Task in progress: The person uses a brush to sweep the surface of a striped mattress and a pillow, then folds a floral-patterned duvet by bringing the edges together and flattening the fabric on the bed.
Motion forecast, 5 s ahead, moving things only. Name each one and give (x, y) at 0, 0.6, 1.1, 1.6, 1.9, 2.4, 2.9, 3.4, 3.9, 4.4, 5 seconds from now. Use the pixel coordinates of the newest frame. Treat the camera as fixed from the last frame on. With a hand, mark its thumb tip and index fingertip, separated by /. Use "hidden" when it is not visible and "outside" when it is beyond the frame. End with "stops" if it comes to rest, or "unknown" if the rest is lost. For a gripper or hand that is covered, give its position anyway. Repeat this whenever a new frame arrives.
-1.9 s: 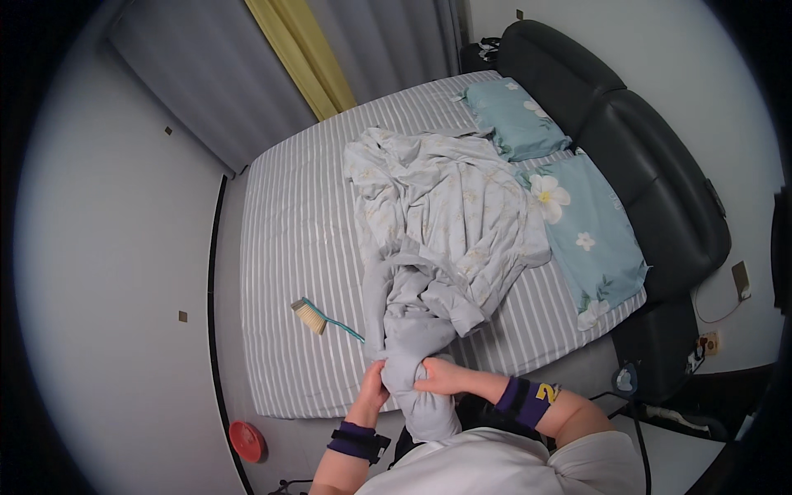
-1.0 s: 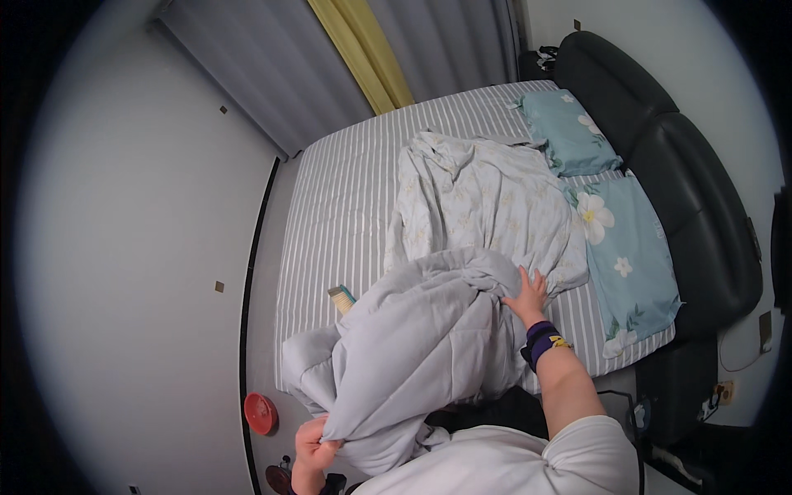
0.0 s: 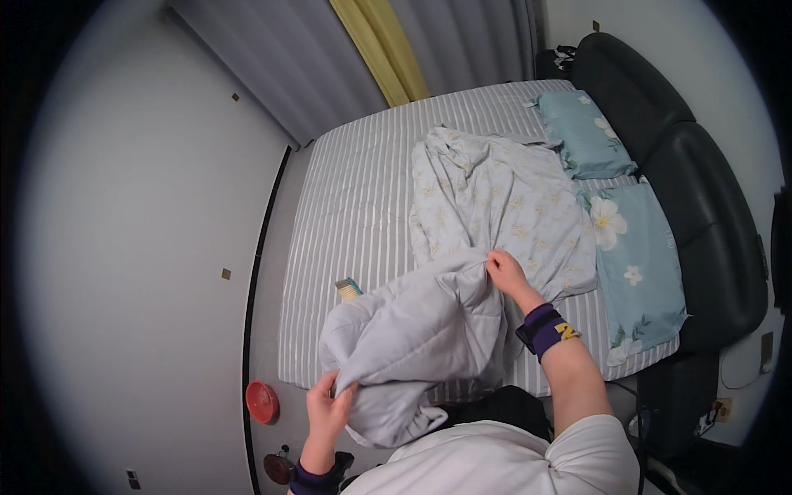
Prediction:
light grey floral-patterned duvet: (460, 272) (491, 284) (507, 305) (483, 293) (476, 297) (475, 283) (471, 280) (475, 279) (476, 289) (480, 286) (470, 286)
left hand: (351, 386)/(348, 375) (452, 396)/(455, 376) (438, 397)/(431, 388) (337, 300)/(356, 293) (386, 314)/(401, 308) (465, 362)/(451, 349) (423, 330)/(408, 311) (368, 336)/(381, 329) (393, 332)/(421, 330) (421, 365)/(420, 341) (383, 385)/(388, 360)
right hand: (487, 265)/(493, 266) (513, 389)/(521, 383) (644, 314)/(640, 330) (588, 279)/(586, 270) (451, 370)/(454, 347) (455, 318)/(455, 325) (448, 342)/(448, 350) (510, 294)/(509, 280) (456, 358)/(440, 317) (455, 367)/(444, 332) (574, 261)/(569, 251)

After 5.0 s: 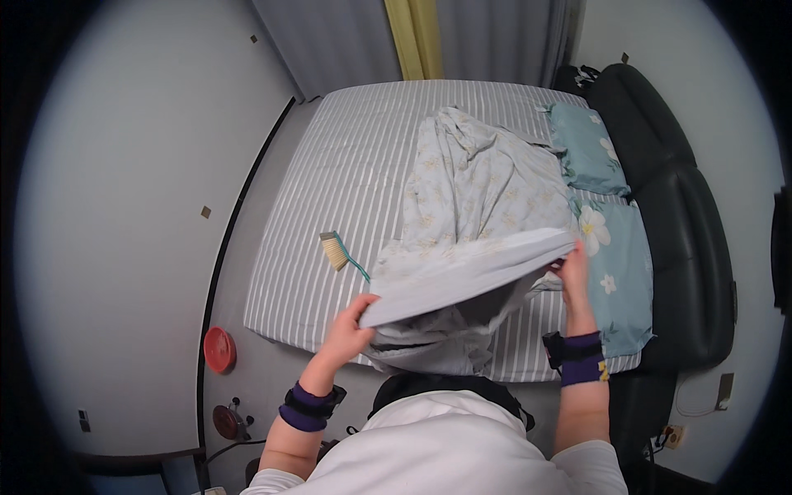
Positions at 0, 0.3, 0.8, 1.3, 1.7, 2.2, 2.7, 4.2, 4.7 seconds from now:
light grey floral-patterned duvet: (473, 245) (462, 235) (344, 230) (319, 253) (349, 256) (323, 255) (293, 255) (254, 223) (237, 236)
left hand: (371, 329)/(381, 303) (387, 348)/(396, 325) (300, 343)/(307, 327) (236, 308)/(243, 296) (246, 299)/(260, 294) (237, 291)/(252, 286) (246, 275)/(256, 281) (217, 245)/(225, 229) (204, 252)/(210, 247)
right hand: (568, 247)/(564, 238) (589, 208)/(593, 188) (333, 167)/(328, 154) (234, 256)/(232, 255) (271, 330)/(280, 311) (277, 311)/(282, 293) (221, 322)/(225, 315) (200, 267)/(207, 265) (221, 273)/(229, 272)

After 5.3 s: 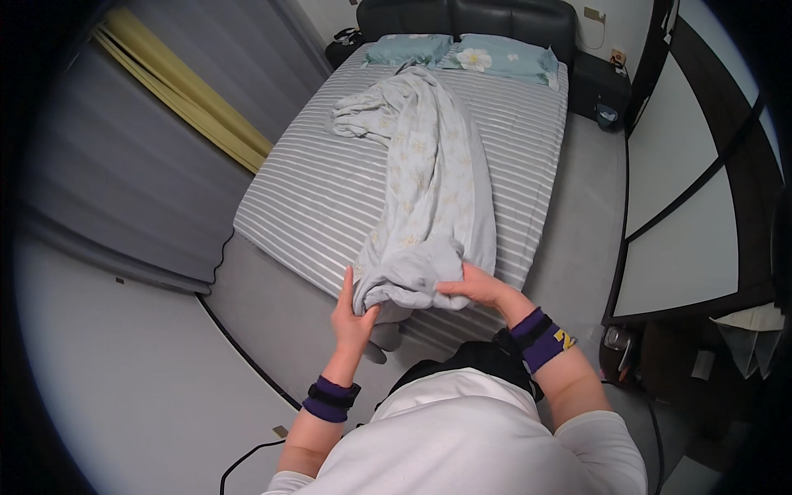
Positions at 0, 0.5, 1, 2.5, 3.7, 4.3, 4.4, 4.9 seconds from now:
light grey floral-patterned duvet: (427, 188) (420, 189) (418, 189) (375, 213) (373, 227) (381, 223) (387, 218) (393, 212)
left hand: (377, 302)/(355, 273) (375, 303)/(373, 288) (400, 327)/(386, 314) (397, 359)/(390, 356) (406, 358)/(398, 347) (416, 308)/(398, 297) (430, 310)/(414, 296) (413, 314)/(407, 310)
right hand: (437, 290)/(435, 279) (417, 329)/(414, 296) (408, 320)/(409, 306) (412, 313)/(405, 307) (417, 336)/(399, 326) (435, 246)/(432, 228) (444, 238)/(440, 222) (457, 215)/(453, 205)

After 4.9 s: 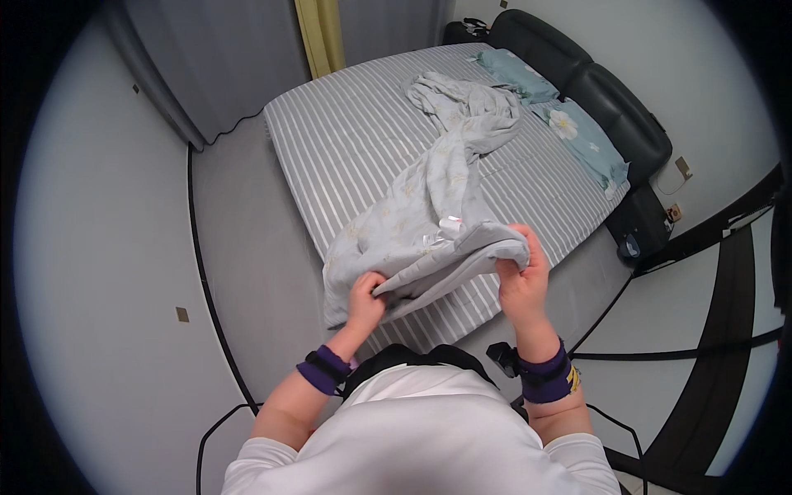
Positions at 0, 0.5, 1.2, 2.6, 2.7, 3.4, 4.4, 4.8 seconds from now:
light grey floral-patterned duvet: (433, 200) (429, 199) (420, 179) (406, 187) (408, 188) (392, 190) (429, 195) (439, 190)
left hand: (378, 295)/(376, 288) (411, 305)/(399, 283) (323, 274)/(328, 265) (361, 333)/(371, 321) (360, 334)/(369, 324) (313, 340)/(321, 332) (362, 363)/(364, 335) (417, 323)/(415, 309)
right hand: (499, 248)/(501, 237) (487, 248)/(489, 234) (513, 235)/(517, 230) (371, 333)/(372, 321) (373, 334)/(375, 322) (409, 251)/(409, 256) (424, 314)/(423, 328) (419, 311)/(419, 321)

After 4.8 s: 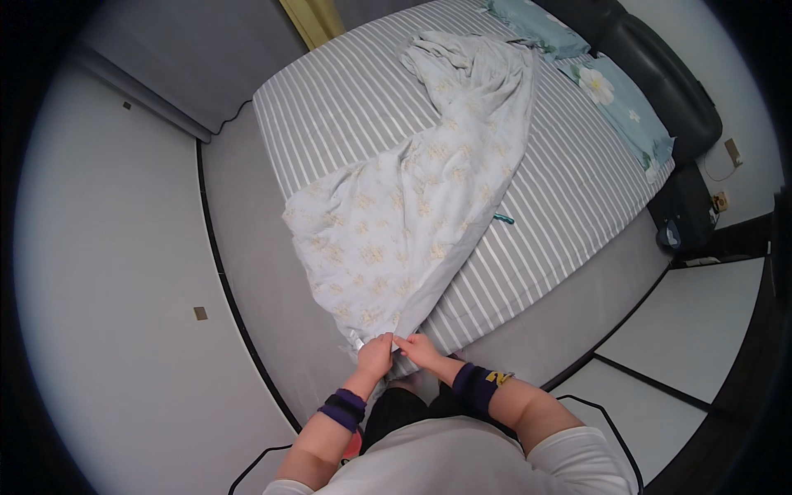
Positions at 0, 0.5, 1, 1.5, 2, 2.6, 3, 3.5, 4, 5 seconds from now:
light grey floral-patterned duvet: (421, 192) (403, 197) (397, 209) (422, 209) (444, 185) (459, 186) (462, 192) (492, 165) (493, 175) (488, 194)
left hand: (390, 352)/(389, 338) (372, 357)/(370, 347) (354, 350)/(358, 341) (420, 346)/(412, 320) (420, 338)/(420, 331) (436, 331)/(436, 319) (484, 298)/(462, 259) (502, 280)/(507, 249) (532, 296)/(538, 263) (503, 309)/(514, 289)
right hand: (393, 339)/(396, 348) (427, 240)/(415, 245) (457, 246)/(460, 247) (427, 299)/(424, 306) (447, 246)/(426, 252) (535, 173)/(520, 172) (483, 250)/(478, 252) (515, 262)/(501, 264) (497, 230)/(484, 235) (563, 244)/(551, 234)

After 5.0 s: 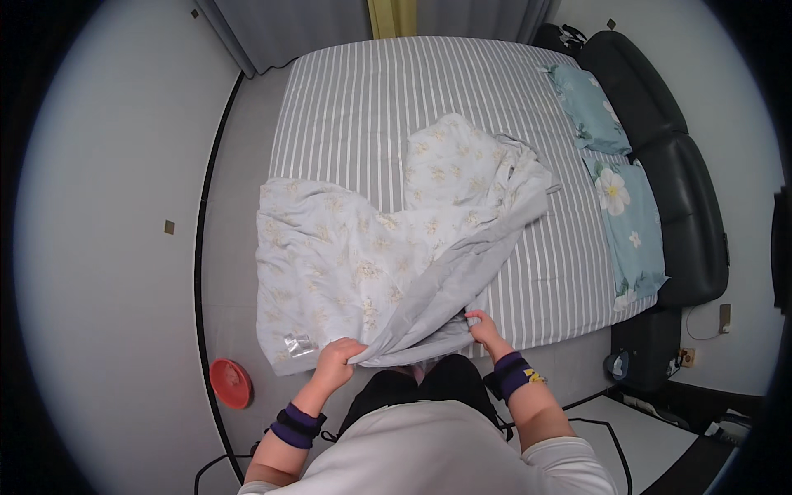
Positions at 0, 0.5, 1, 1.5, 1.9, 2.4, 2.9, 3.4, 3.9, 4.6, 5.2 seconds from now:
light grey floral-patterned duvet: (408, 254) (376, 260) (383, 261) (376, 268) (388, 267) (442, 246) (451, 243) (478, 267) (461, 284) (416, 287) (426, 288)
left hand: (350, 358)/(367, 349) (326, 358)/(340, 343) (344, 365)/(362, 360) (347, 380)/(365, 376) (369, 386)/(374, 356) (445, 345)/(446, 324) (461, 352)/(470, 341) (404, 358)/(413, 344) (406, 355)/(414, 348) (404, 371)/(414, 359) (520, 348)/(529, 311)
right hand: (471, 330)/(465, 315) (483, 256)/(472, 245) (491, 322)/(481, 313) (414, 297)/(427, 302) (440, 325)/(447, 330) (455, 326)/(450, 328) (469, 288)/(466, 273) (556, 257)/(561, 245) (545, 309)/(542, 299) (520, 288)/(511, 279) (532, 333)/(530, 326)

